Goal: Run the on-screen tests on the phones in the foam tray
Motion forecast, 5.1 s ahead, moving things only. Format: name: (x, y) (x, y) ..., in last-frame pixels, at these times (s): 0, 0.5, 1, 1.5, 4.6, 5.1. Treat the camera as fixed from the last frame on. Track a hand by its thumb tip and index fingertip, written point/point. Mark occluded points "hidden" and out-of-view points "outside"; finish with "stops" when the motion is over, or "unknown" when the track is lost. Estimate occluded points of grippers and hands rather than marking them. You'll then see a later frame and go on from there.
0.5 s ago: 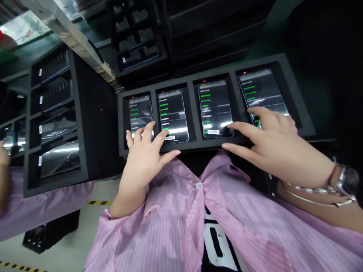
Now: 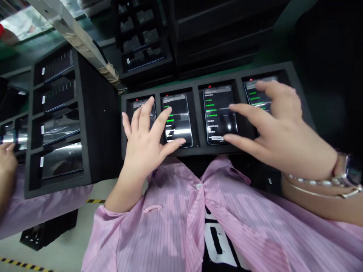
left hand: (182, 138)/(169, 111) (179, 143)/(168, 125) (184, 158)/(176, 138) (184, 156)/(175, 137) (162, 167)/(149, 150) (161, 166)/(150, 149)
right hand: (225, 134)/(228, 108) (210, 149)/(216, 125) (210, 148)/(216, 135) (208, 152)/(216, 134) unknown

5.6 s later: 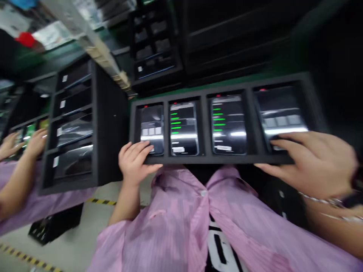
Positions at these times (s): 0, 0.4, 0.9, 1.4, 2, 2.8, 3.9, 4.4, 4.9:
left hand: (164, 165)/(154, 147) (163, 161)/(153, 144) (161, 150)/(148, 130) (173, 151)/(164, 136) (156, 148)/(147, 129) (189, 140)/(175, 112) (146, 119)/(148, 121) (148, 123)/(148, 124) (129, 123)/(135, 127)

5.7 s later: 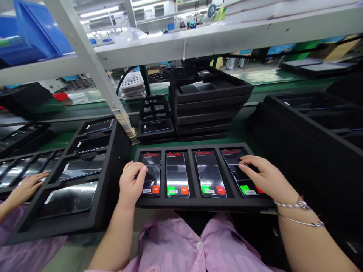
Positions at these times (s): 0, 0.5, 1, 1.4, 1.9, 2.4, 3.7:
left hand: (143, 167)/(146, 172) (146, 173)/(149, 177) (179, 209)/(175, 191) (149, 199)/(145, 186) (150, 197)/(147, 186) (181, 201)/(174, 181) (167, 182)/(161, 166)
right hand: (239, 165)/(239, 164) (243, 166)/(244, 165) (220, 212)/(214, 196) (235, 205)/(231, 189) (256, 199)/(253, 193) (229, 197)/(229, 183) (226, 197)/(226, 179)

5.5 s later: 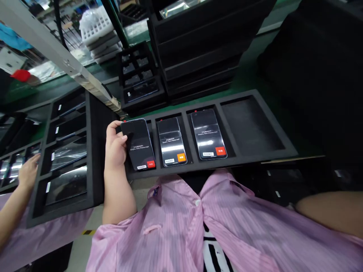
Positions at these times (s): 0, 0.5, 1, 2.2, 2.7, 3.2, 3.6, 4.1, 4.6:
black-screen smartphone with blue edges: (139, 144) (117, 157) (64, 187) (145, 147) stops
black-screen smartphone with blue edges: (172, 141) (172, 141) (172, 141) (172, 141) (155, 138) (130, 135) (173, 139) (175, 141) (175, 141)
black-screen smartphone with blue edges: (208, 134) (208, 134) (208, 134) hidden (222, 122) (210, 132) (209, 135) stops
black-screen smartphone with blue edges: hidden (285, 109) (249, 125) (249, 129) stops

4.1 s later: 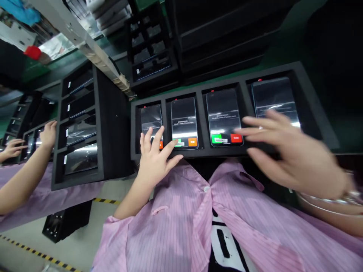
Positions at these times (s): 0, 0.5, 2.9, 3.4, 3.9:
left hand: (182, 157)/(177, 141) (149, 155)/(141, 143) (154, 81)/(150, 94) (195, 82)/(183, 86) (165, 149)/(157, 130)
right hand: (250, 150)/(245, 140) (294, 144)/(287, 133) unknown

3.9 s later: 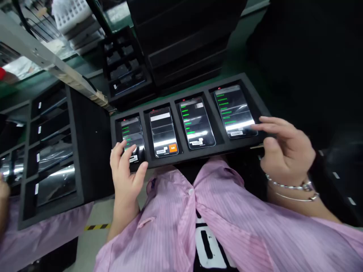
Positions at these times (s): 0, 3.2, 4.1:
left hand: (147, 161)/(136, 143) (143, 172)/(132, 158) (168, 163)/(156, 146)
right hand: (270, 137)/(263, 119) (217, 166)/(211, 152) (213, 149)/(214, 137)

